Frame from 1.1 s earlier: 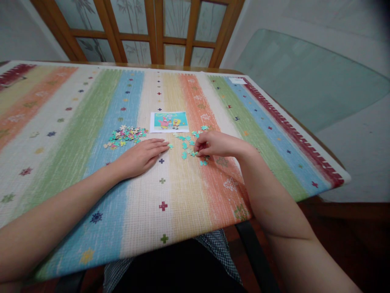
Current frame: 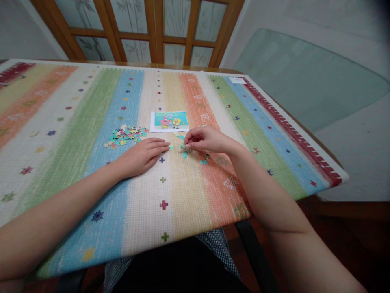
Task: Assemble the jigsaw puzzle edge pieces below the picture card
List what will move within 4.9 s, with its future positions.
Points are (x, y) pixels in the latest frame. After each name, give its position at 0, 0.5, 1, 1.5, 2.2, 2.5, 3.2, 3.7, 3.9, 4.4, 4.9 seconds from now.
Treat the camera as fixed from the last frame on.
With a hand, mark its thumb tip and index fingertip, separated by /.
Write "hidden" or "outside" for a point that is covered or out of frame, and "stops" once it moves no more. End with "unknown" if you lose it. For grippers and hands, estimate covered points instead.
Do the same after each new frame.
light green puzzle edge piece: (171, 147) (171, 147) (171, 147) (172, 148) (167, 142) (166, 141) (168, 142) stops
turquoise puzzle edge piece: (183, 146) (174, 148) (176, 148) (175, 149) (172, 142) stops
left hand: (161, 155)/(171, 150) (161, 155)/(171, 150) (165, 163)/(170, 151) (167, 162)/(172, 150) (168, 155)/(172, 144) (161, 147)/(166, 134) (163, 153)/(168, 141) stops
right hand: (186, 148)/(185, 147) (177, 145)/(171, 146) (179, 150)/(178, 148) (178, 149)/(179, 150) (177, 142)/(177, 143) (178, 143)/(176, 143) (178, 145)/(177, 148) (198, 123)/(192, 122) (204, 119)/(200, 118) (217, 115)/(211, 112) (212, 125)/(207, 124)

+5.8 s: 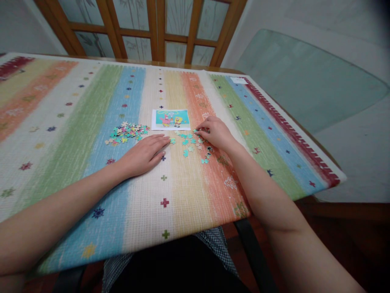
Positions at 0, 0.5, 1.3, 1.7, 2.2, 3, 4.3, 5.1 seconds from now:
right hand: (197, 132)/(196, 132) (197, 132)/(195, 131) (208, 129)/(207, 131) (215, 125)/(213, 127) (215, 128)/(213, 129) (212, 131)/(209, 128) (205, 132)/(211, 127) (201, 125)/(207, 128)

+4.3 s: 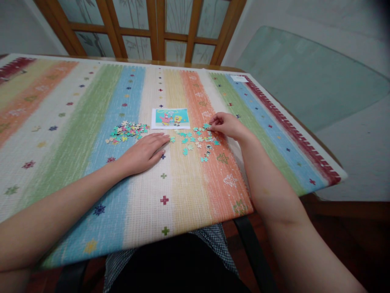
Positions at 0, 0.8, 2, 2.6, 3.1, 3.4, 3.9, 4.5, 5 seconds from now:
teal puzzle piece: (207, 126) (204, 125) (177, 136) (176, 137) (177, 135) (176, 132) (179, 126) (178, 132) (176, 138)
right hand: (205, 131)/(210, 125) (200, 123)/(206, 126) (176, 135)/(180, 139) (177, 134)/(176, 134) (176, 134)/(180, 135) (174, 132)/(178, 133) (180, 128)/(182, 125) (176, 130)/(184, 131) (176, 135)/(181, 139)

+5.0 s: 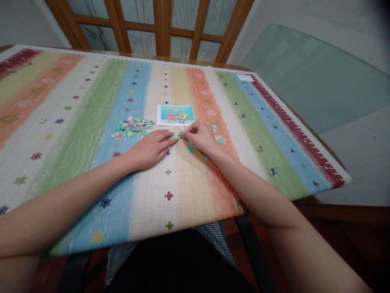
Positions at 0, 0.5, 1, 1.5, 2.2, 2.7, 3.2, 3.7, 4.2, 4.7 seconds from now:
teal puzzle piece: (181, 135) (182, 135) (182, 135) (205, 117) (223, 111) (201, 127) stops
right hand: (181, 133)/(186, 136) (181, 134)/(187, 138) (182, 134)/(186, 135) (204, 114)/(205, 120) (222, 106)/(223, 113) (202, 128)/(200, 126) (199, 129)/(202, 129) (206, 122)/(209, 124) (214, 127)/(216, 126) (195, 143)/(191, 142)

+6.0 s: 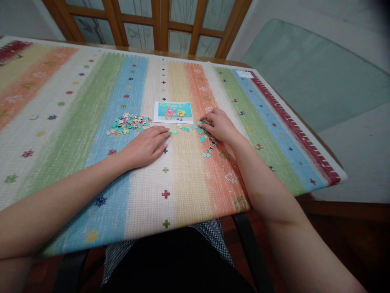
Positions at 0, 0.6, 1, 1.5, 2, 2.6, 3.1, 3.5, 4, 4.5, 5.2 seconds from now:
turquoise and white puzzle piece: hidden hidden hidden hidden (216, 129) (218, 128) (193, 125) (179, 130) (177, 132) stops
right hand: (199, 125)/(199, 122) (200, 122)/(203, 120) (206, 117)/(208, 117) (209, 116)/(212, 116) (215, 132)/(217, 131) (215, 132)/(221, 129) (189, 125)/(194, 126) (179, 127)/(181, 130) (179, 128)/(178, 130) (179, 134)/(178, 132) (178, 135)/(178, 133)

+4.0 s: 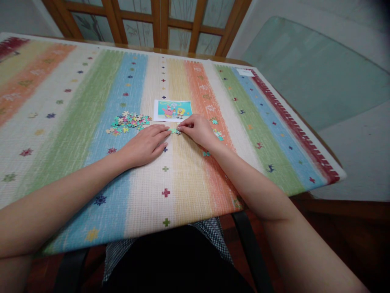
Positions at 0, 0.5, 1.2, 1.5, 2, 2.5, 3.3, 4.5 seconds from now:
turquoise and white puzzle piece: (177, 130) (177, 131) (178, 132) (179, 132) (178, 131) (178, 131) (178, 131) (209, 110)
right hand: (178, 127)/(178, 129) (179, 133)/(178, 131) (178, 133)/(178, 131) (181, 133)/(178, 131) (182, 132)/(178, 131) (179, 132)/(177, 132) (179, 133)/(178, 131) (207, 110)/(212, 110)

